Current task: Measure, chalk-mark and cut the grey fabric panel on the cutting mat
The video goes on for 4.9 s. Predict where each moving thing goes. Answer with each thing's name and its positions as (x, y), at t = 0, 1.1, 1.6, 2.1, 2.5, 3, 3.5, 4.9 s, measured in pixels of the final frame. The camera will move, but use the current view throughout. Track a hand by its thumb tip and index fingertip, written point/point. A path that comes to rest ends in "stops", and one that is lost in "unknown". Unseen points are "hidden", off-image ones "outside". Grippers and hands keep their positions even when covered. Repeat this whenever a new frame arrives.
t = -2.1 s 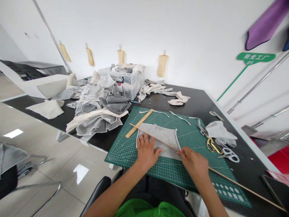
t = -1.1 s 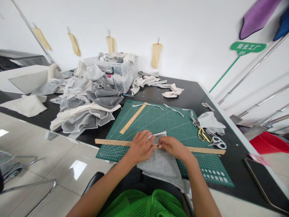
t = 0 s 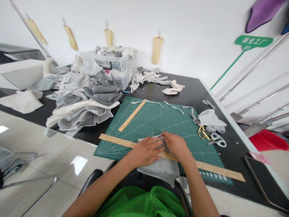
long wooden ruler: (166, 155) (162, 143) (166, 151) (165, 148) (161, 140) (162, 138) (162, 139) (160, 136)
left hand: (160, 158)/(164, 147) (157, 146)/(152, 131) (157, 151)/(155, 136) (155, 146)/(153, 133) (149, 139)/(150, 130) (152, 147)/(154, 145) (160, 151)/(157, 141) (159, 150)/(158, 141)
right hand: (165, 137)/(163, 137) (164, 139)/(163, 135) (170, 145)/(169, 140) (164, 150)/(163, 143) (164, 142)/(164, 140) (165, 139)/(164, 137) (171, 142)/(167, 139) (169, 137)/(167, 135)

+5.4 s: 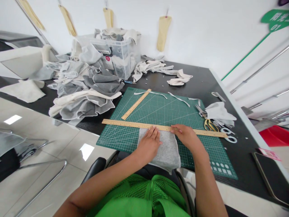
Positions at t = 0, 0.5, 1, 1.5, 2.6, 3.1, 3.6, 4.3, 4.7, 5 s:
left hand: (162, 142)/(160, 132) (162, 142)/(160, 132) (161, 141)/(156, 129) (162, 141)/(155, 130) (162, 145)/(165, 136) (163, 144)/(162, 132) (163, 144)/(162, 131) (163, 144)/(162, 132) (146, 126)/(152, 124) (143, 124)/(149, 126)

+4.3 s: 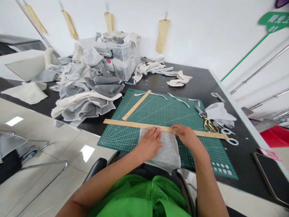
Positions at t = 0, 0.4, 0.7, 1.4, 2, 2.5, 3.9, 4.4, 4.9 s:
left hand: (163, 144)/(162, 133) (146, 126)/(152, 124) (143, 125)/(149, 127) (151, 127)/(149, 124) (150, 127)/(153, 126) stops

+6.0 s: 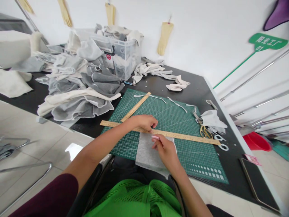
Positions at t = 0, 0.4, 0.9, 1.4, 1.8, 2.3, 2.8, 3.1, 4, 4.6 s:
pink tailor's chalk: (155, 138) (146, 138) (141, 134) (142, 134) (141, 133) hidden hidden hidden (167, 138) (157, 135)
left hand: (149, 131)/(152, 129) (149, 131)/(152, 129) (149, 130)/(151, 129) (148, 129)/(151, 129) (149, 130)/(151, 129) (149, 129)/(150, 129) (148, 129)/(150, 129) (148, 129)/(150, 129) (150, 133)/(153, 129) (152, 133)/(159, 130)
right hand: (155, 140)/(151, 136) (146, 140)/(141, 133) (146, 137)/(141, 134) (145, 136)/(142, 132) (144, 136)/(141, 134) (143, 137)/(141, 134) (143, 135)/(141, 135) (145, 136)/(144, 137) (172, 143)/(167, 140) (161, 139)/(156, 136)

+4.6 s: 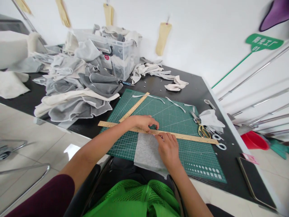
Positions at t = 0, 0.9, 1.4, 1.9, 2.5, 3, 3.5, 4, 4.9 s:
grey fabric panel: (152, 154) (152, 154) (152, 154) (152, 154) (159, 152) (163, 159) (155, 146) (149, 150) (153, 155)
long wooden ruler: (158, 133) (157, 133) (158, 133) (160, 133) (163, 133) (167, 134) (177, 134) (160, 140) (171, 136)
pink tailor's chalk: (155, 136) (171, 138) (184, 130) hidden hidden hidden (177, 137) hidden hidden
left hand: (150, 133)/(157, 131) (150, 133)/(156, 132) (150, 133)/(156, 131) (162, 133)/(164, 124) (168, 179)/(174, 158) (167, 171)/(168, 145) (159, 139)/(149, 123) (148, 136)/(141, 123) (136, 129)/(130, 126)
right hand: (160, 139)/(155, 136) (177, 143)/(172, 141) (185, 130)/(186, 129) unknown

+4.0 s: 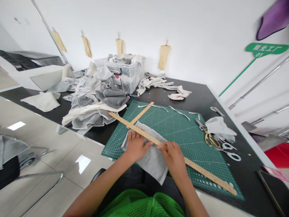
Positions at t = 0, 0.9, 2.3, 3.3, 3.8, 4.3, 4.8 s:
long wooden ruler: (163, 146) (174, 143) (178, 145) (177, 148) (177, 148) (177, 147) (178, 146)
left hand: (152, 143)/(145, 130) (140, 136)/(135, 133) (130, 136)/(132, 132) (131, 136)/(133, 133) (127, 135)/(130, 132) stops
right hand: (160, 146)/(163, 147) (178, 145)/(177, 144) (171, 143)/(169, 140) (175, 151)/(174, 146) (177, 149)/(175, 144) (177, 147)/(175, 145) (176, 148)/(177, 146)

